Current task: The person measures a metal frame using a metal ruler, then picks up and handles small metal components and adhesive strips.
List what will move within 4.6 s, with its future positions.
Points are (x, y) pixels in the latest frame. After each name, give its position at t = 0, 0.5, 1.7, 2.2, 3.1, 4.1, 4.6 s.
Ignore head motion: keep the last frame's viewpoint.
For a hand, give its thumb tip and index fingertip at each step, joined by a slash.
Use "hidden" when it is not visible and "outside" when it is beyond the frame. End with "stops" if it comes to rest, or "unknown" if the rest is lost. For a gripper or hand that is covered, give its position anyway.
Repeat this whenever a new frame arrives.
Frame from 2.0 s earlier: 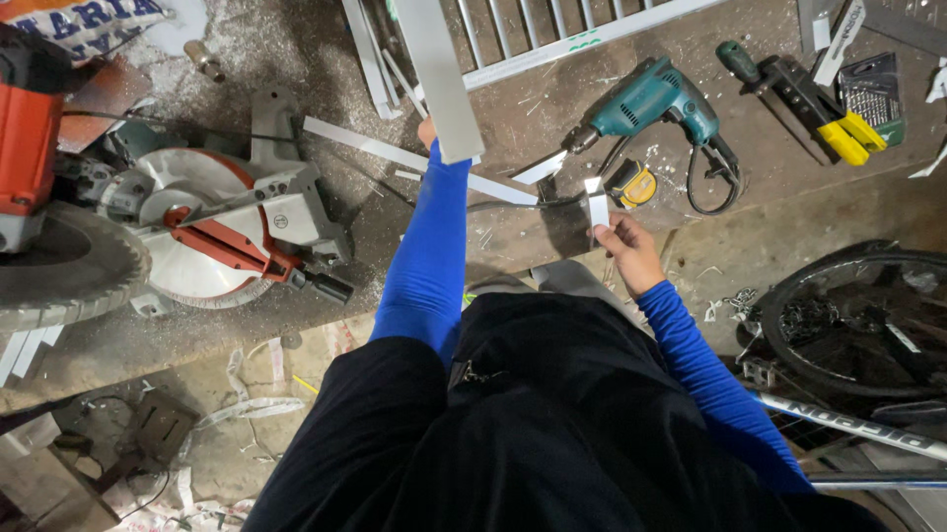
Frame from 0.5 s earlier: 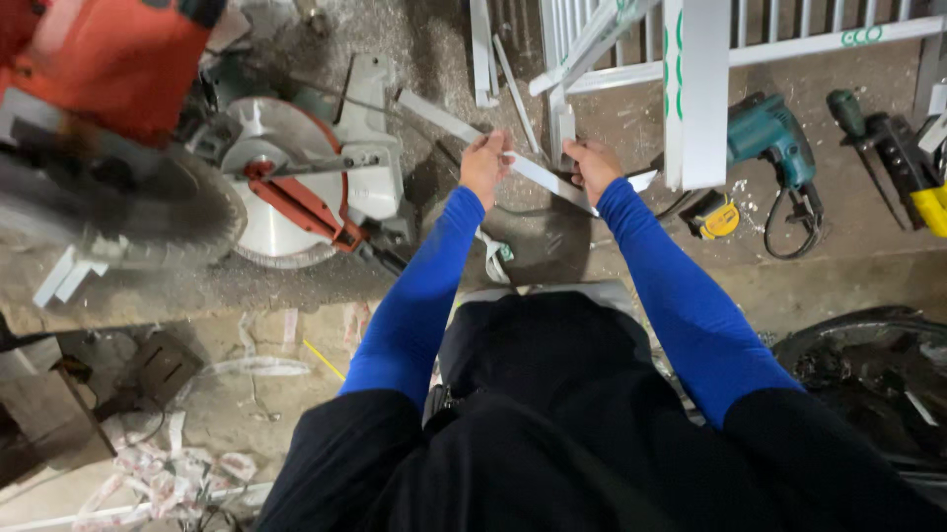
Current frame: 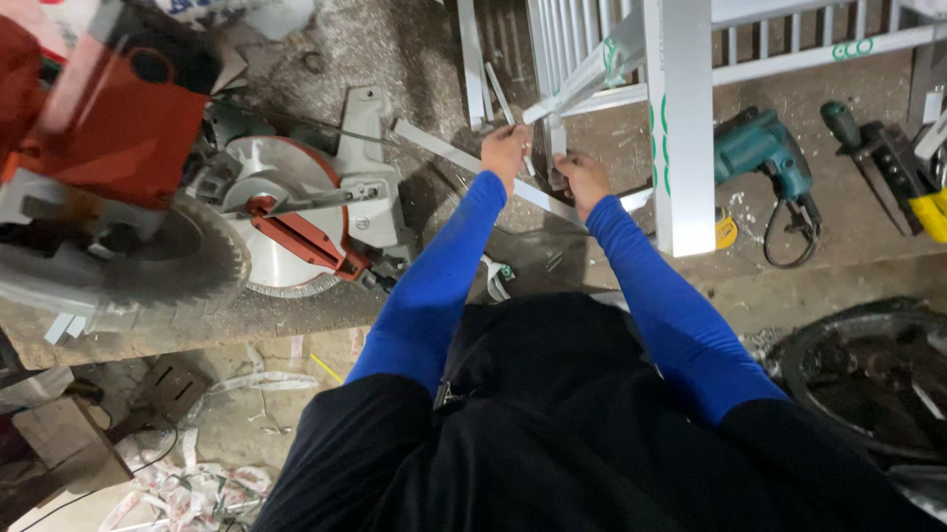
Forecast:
small aluminium bracket piece: (558, 140) (552, 141) (571, 177) (578, 213) (592, 214) (589, 213) hidden
left hand: (522, 128)/(526, 128) (533, 124)/(531, 128) (542, 123)/(540, 128) (533, 125)/(529, 124) (536, 127)/(530, 122) (539, 134)/(533, 139) (526, 132)/(524, 132)
right hand: (557, 158)/(555, 165) (553, 159)/(553, 164) (575, 192)/(571, 195) (579, 231)/(580, 233) (593, 230)/(593, 233) (591, 227)/(592, 234) (601, 245)/(596, 235)

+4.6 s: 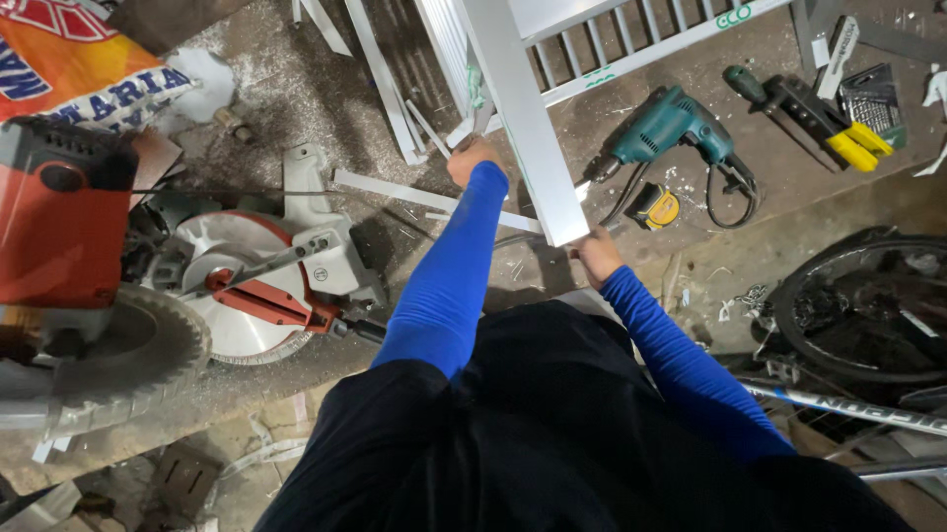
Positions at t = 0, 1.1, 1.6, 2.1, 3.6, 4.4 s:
white protective film strip with green print: (492, 80) (492, 80) (492, 80) hidden (479, 86) (144, 181)
left hand: (475, 139)/(473, 140) (495, 131)/(489, 122) (511, 144)/(507, 136) (480, 134)/(479, 136) (434, 193)/(450, 186) (187, 359)/(230, 340)
right hand: (569, 235)/(563, 225) (555, 220)/(554, 223) (559, 224)/(556, 226) (563, 228)/(560, 223) (548, 212)/(545, 216) (548, 215)/(549, 220)

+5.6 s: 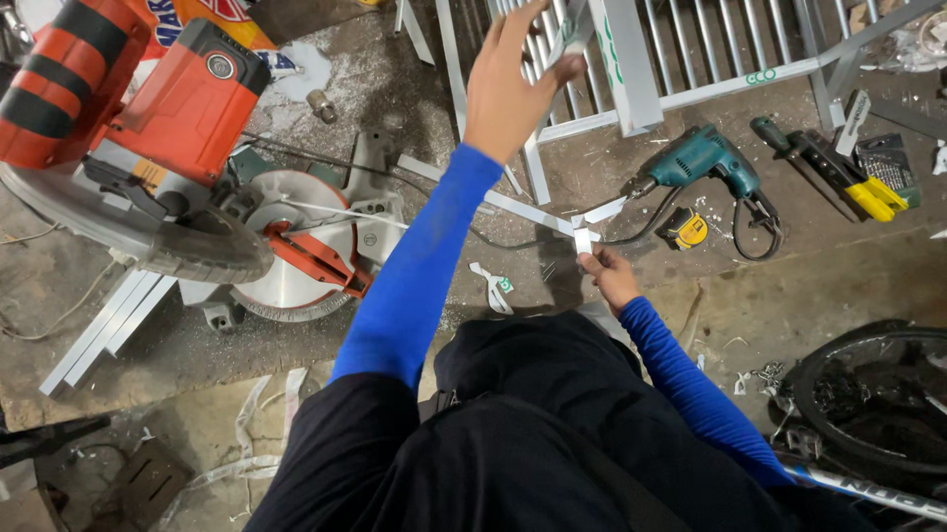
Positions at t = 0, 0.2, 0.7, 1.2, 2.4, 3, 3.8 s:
small aluminium bracket piece: (582, 238) (581, 238) (585, 245) (563, 235) (577, 290) (556, 249) (483, 264)
white protective film strip: hidden (562, 34) (489, 173) (456, 265) (449, 242) stops
left hand: (572, 60)/(542, 17) (558, 36)/(552, 23) (443, 228)/(440, 223) (418, 310)/(409, 311) (574, 281)/(564, 259) (567, 255)/(545, 251) (494, 269)/(474, 267)
right hand: (584, 258)/(581, 258) (584, 257)/(581, 256) (587, 259)/(586, 259) (569, 252)/(569, 251) (581, 305)/(585, 286) (561, 273)/(573, 254) (571, 137)/(575, 134)

